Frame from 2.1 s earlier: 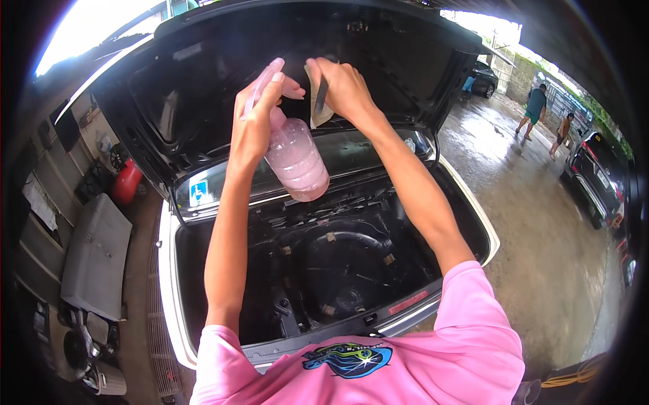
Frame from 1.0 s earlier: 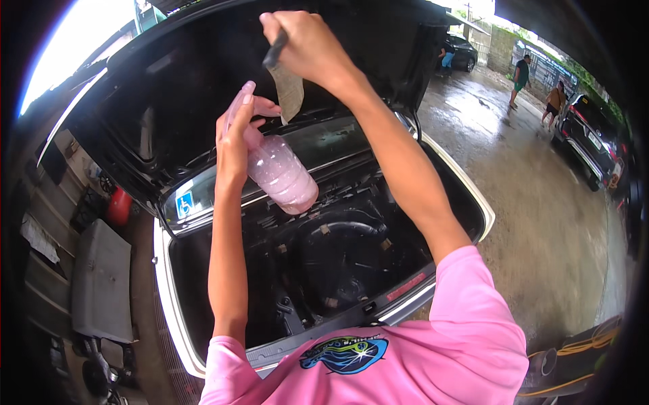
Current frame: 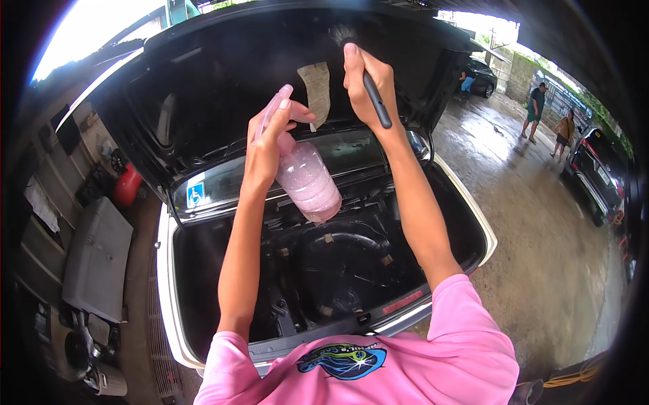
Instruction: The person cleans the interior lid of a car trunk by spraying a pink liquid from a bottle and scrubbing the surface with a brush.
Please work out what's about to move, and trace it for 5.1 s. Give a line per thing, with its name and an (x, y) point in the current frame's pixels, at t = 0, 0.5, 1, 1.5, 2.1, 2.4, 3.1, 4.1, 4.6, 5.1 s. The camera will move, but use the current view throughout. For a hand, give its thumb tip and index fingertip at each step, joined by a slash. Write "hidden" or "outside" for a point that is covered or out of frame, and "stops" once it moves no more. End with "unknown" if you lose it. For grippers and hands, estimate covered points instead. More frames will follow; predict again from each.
pink spray bottle: (302, 172) (314, 164) (334, 118) (332, 101) (315, 268) (303, 259) (300, 261) (315, 265) stops
black detailing brush: (366, 78) (381, 76) (394, 262) (451, 226) (362, 91) (364, 92) (347, 81) (362, 74) (380, 81) (389, 55)
left hand: (285, 94)/(303, 95) (297, 95)/(309, 87) (335, 67)/(335, 65) (326, 53)/(322, 61) (297, 228)/(299, 230) (286, 221)/(289, 222) (282, 224)/(288, 226) (298, 223)/(302, 226) stops
right hand: (345, 40)/(347, 66) (367, 57)/(365, 71) (414, 255)/(391, 247) (467, 222)/(447, 210) (390, 87)/(361, 72) (360, 70)/(346, 65) (365, 72)/(348, 68) (359, 50)/(346, 53) (372, 48)/(358, 57) (380, 31)/(365, 40)

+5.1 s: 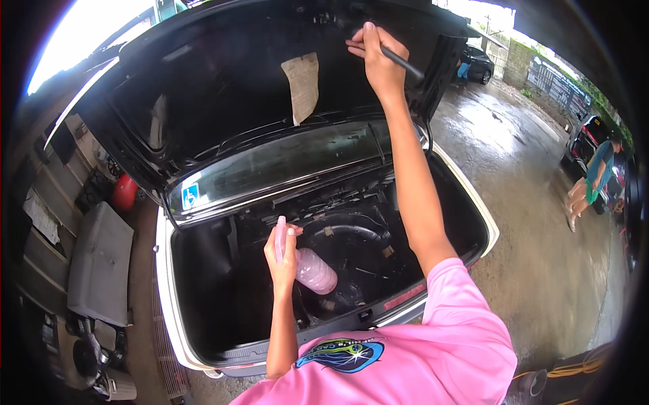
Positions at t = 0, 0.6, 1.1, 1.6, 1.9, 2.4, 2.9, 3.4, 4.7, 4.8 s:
black detailing brush: (382, 50) (401, 48) (406, 46) (399, 47) (387, 54) (381, 53) (391, 60) (318, 69) (359, 66) (357, 61)
right hand: (372, 24)/(357, 34) (385, 22)/(373, 34) (392, 18)/(378, 30) (385, 21)/(370, 32) (378, 31)/(367, 42) (372, 28)/(360, 37) (368, 31)/(355, 39) (300, 43)/(306, 56) (349, 33)/(342, 47) (345, 31)/(338, 45)

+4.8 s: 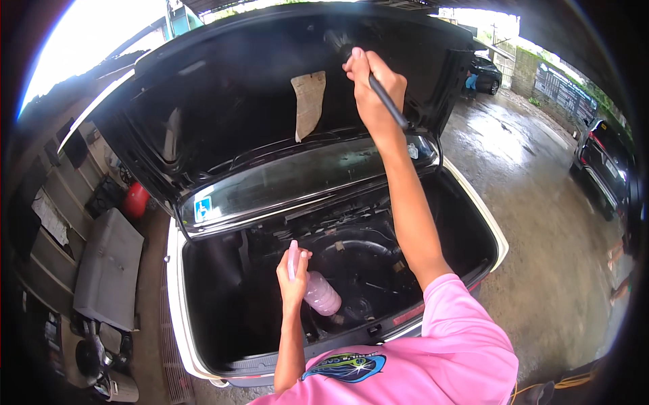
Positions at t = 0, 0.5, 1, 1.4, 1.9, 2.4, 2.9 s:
pink spray bottle: (316, 290) (320, 290) (322, 293) (321, 297) (320, 294) (343, 302) (400, 277)
black detailing brush: (369, 79) (379, 68) (376, 61) (376, 67) (374, 99) (415, 300) (470, 276)
left hand: (304, 249)/(307, 251) (306, 250)/(308, 251) (310, 252)/(312, 254) (308, 254)/(310, 255) (304, 255)/(307, 255) (334, 261)/(335, 266) (393, 242)/(392, 244)
right hand: (357, 48)/(350, 62) (362, 36)/(353, 54) (355, 30)/(349, 49) (352, 38)/(349, 57) (359, 76)/(359, 93) (430, 284)/(408, 283) (485, 261)/(462, 269)

